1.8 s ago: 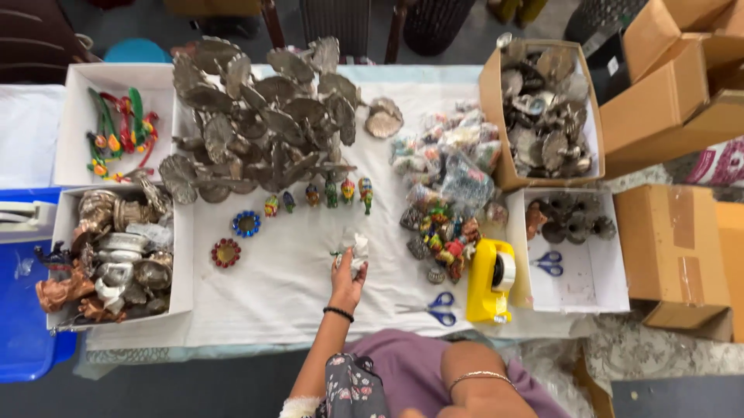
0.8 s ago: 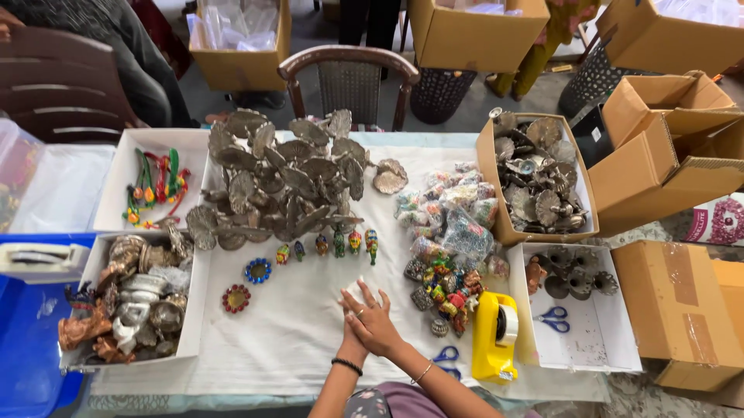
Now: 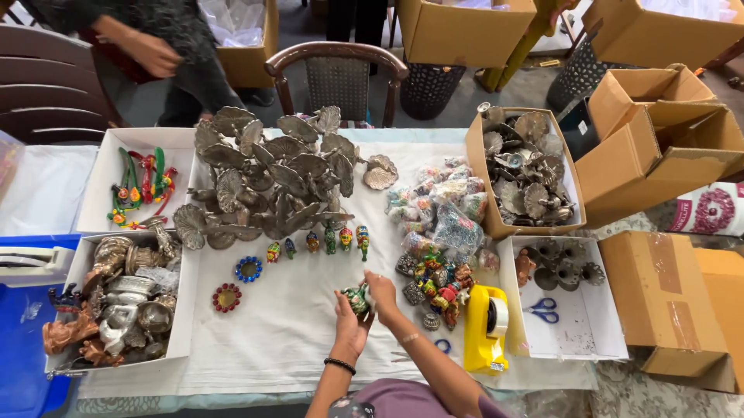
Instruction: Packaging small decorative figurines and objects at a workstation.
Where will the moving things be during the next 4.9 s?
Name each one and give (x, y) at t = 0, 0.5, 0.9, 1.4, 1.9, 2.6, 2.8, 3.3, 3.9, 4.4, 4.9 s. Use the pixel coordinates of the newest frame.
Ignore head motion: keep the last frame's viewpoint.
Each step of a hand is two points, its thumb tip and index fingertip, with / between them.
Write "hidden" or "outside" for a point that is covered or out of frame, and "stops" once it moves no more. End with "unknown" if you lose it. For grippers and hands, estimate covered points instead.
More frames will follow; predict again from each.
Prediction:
green painted elephant figurine: (355, 300) hidden hidden hidden (354, 331) (346, 302) (346, 302) (350, 316) (344, 315) (349, 290) (351, 312)
small white wiping cloth: (369, 293) (348, 292) (353, 314) (376, 340) (367, 327) (362, 298) (360, 282) (351, 299) hidden hidden (337, 290)
left hand: (337, 294)/(351, 293) (339, 301)/(355, 293) (330, 309)/(348, 304) (349, 309)/(368, 303) (334, 323)/(351, 310) (350, 295)/(352, 299) (350, 305)/(338, 296) (348, 312)/(348, 306) (351, 304)/(349, 316) (341, 273)/(349, 282) (341, 286)/(358, 285)
right hand: (362, 273)/(358, 288) (350, 309)/(343, 295) (350, 324)/(348, 313) (352, 312)/(349, 304) (366, 323)/(354, 314) (361, 274)/(359, 290) (365, 270)/(363, 280) (349, 291)/(353, 297) (344, 282)/(348, 294) (354, 279)/(356, 282) (332, 271)/(331, 264)

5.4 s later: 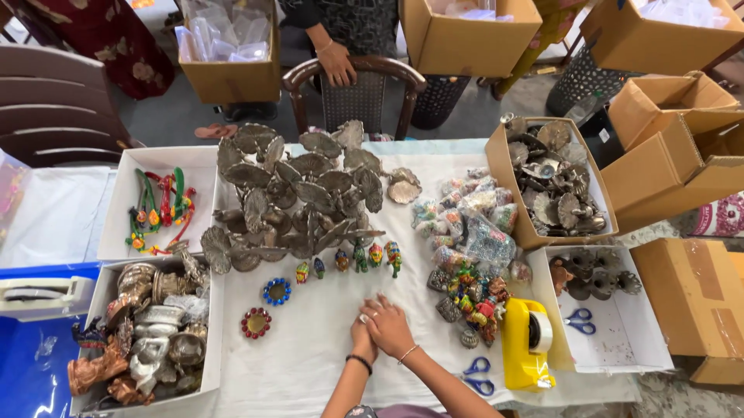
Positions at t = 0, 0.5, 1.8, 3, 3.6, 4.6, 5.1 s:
green painted elephant figurine: hidden hidden (380, 332) (377, 322) (358, 337) (363, 330) (375, 301)
small white wiping cloth: hidden hidden (385, 309) hidden (357, 318) hidden hidden
left hand: (365, 309)/(373, 307) (367, 313)/(374, 316) (371, 314)/(384, 319) (355, 312)/(379, 321) (351, 313)/(374, 315) (349, 314)/(371, 317) (354, 315)/(377, 318)
right hand: (367, 319)/(362, 308) (365, 298)/(369, 301) (376, 335)/(379, 317) (372, 310)/(392, 320) (359, 342)/(359, 318) (359, 316)/(363, 311) (364, 305)/(366, 298)

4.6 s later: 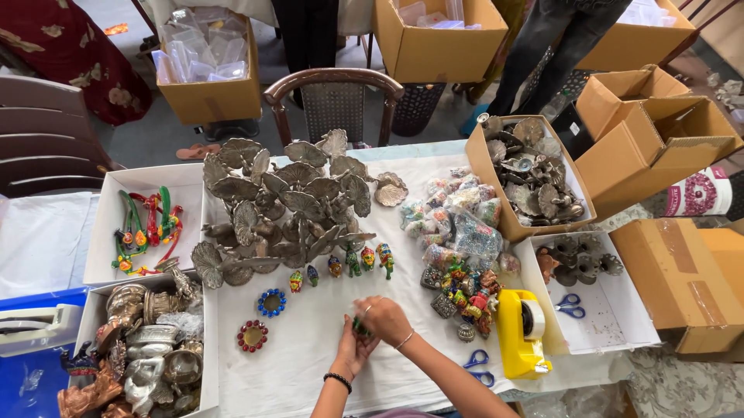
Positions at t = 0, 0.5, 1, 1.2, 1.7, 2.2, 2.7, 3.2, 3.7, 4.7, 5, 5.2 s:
green painted elephant figurine: (362, 327) (372, 298) (363, 325) (367, 320) (361, 323) (357, 336) (367, 331) (364, 321) (360, 329) (355, 325) (359, 328) (362, 340)
small white wiping cloth: hidden hidden hidden (371, 303) (376, 314) (356, 321) (379, 317) (366, 311) (360, 308) (355, 304) (363, 305) (359, 325)
right hand: (358, 312)/(361, 308) (362, 303)/(363, 296) (364, 313)/(367, 302) (367, 331)/(364, 304) (367, 323)/(380, 318) (361, 348)/(351, 316) (376, 320)/(376, 314) (363, 326)/(361, 306) (367, 319)/(364, 301) (362, 317)/(347, 299) (358, 318)/(354, 300) (357, 335)/(354, 317)

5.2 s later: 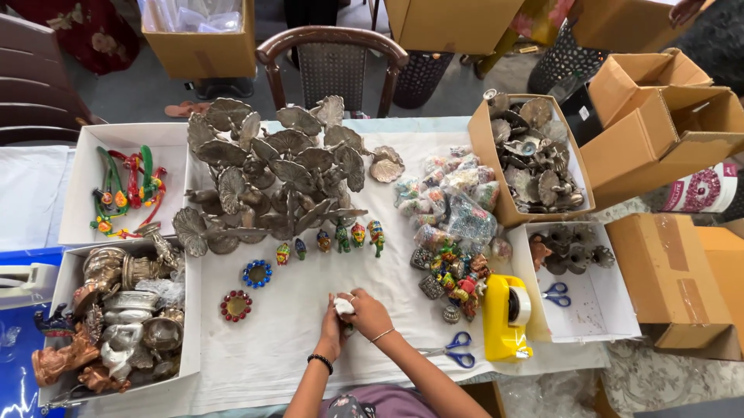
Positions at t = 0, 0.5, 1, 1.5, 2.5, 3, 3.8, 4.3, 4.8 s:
green painted elephant figurine: (345, 319) (344, 313) (343, 316) (342, 320) hidden hidden hidden (358, 303) (358, 306)
small white wiping cloth: (343, 305) (352, 304) (335, 323) (348, 314) (373, 309) (371, 309) (341, 311) (349, 287) (348, 298)
left hand: (328, 295)/(351, 301) (326, 297)/(349, 300) (328, 295)/(351, 299) (335, 297)/(356, 307) (369, 287)/(363, 290) (368, 294)/(363, 297) (345, 300)/(372, 296) (342, 288)/(363, 302) (343, 303)/(359, 309)
right hand: (340, 316)/(338, 297) (359, 318)/(348, 294) (349, 329)/(338, 303) (347, 337)/(354, 313) unknown

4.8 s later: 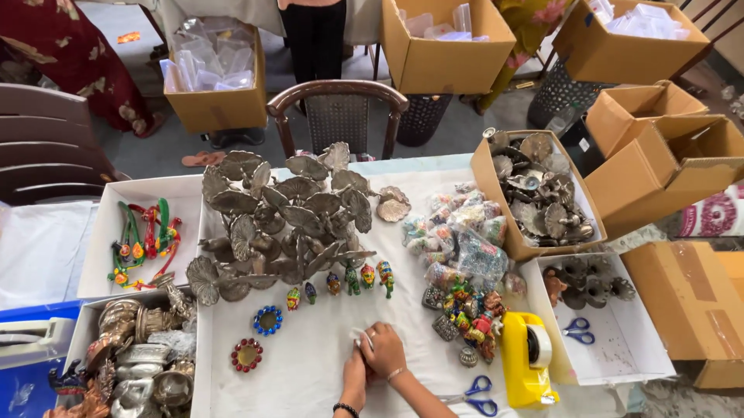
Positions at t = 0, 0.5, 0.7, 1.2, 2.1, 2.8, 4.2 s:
small white wiping cloth: (360, 338) (366, 327) (365, 323) (367, 346) (381, 330) (370, 361) (376, 327)
left hand: (356, 343)/(373, 349) (361, 341)/(380, 350) (369, 343)/(381, 346) (368, 359)/(366, 348) (381, 354)/(373, 338) (363, 359)/(369, 354) (366, 345)/(365, 347)
right hand: (361, 337)/(364, 334) (371, 313)/(366, 329) (370, 311)/(361, 323) (369, 363)/(362, 334) (377, 323)/(382, 333) (376, 372)/(367, 343) (365, 323)/(381, 335)

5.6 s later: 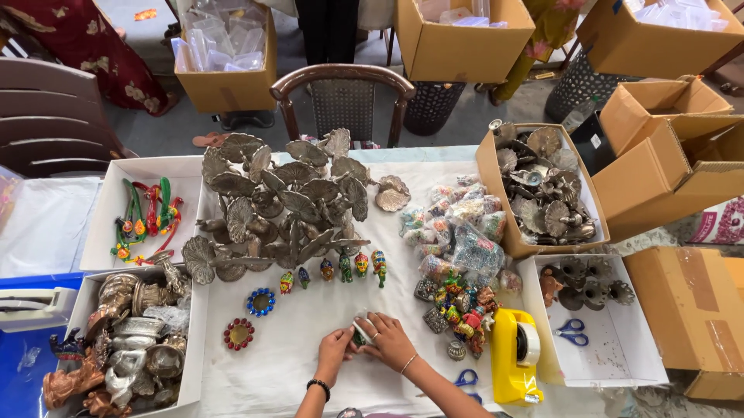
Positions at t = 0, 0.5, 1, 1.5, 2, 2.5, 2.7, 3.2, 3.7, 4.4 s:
small white wiping cloth: (363, 330) (369, 324) (361, 336) (371, 321) (374, 315) (365, 319) (375, 322) (355, 333) (392, 292) (372, 314)
left hand: (350, 328)/(356, 337) (359, 339)/(358, 334) (345, 326)/(351, 344) (370, 349)/(360, 331) (359, 340)/(357, 342) (371, 349)/(353, 342) (367, 347)/(352, 327) (361, 347)/(353, 318) (365, 334)/(355, 322) (365, 323)/(365, 316)
right hand: (360, 349)/(357, 319) (366, 318)/(372, 332) (365, 341)/(357, 327) (367, 318)/(373, 319) (378, 328)/(369, 312) (369, 334)/(364, 318) (373, 327)/(376, 323) (357, 344)/(355, 318) (389, 298)/(388, 292) (381, 331)/(377, 311)

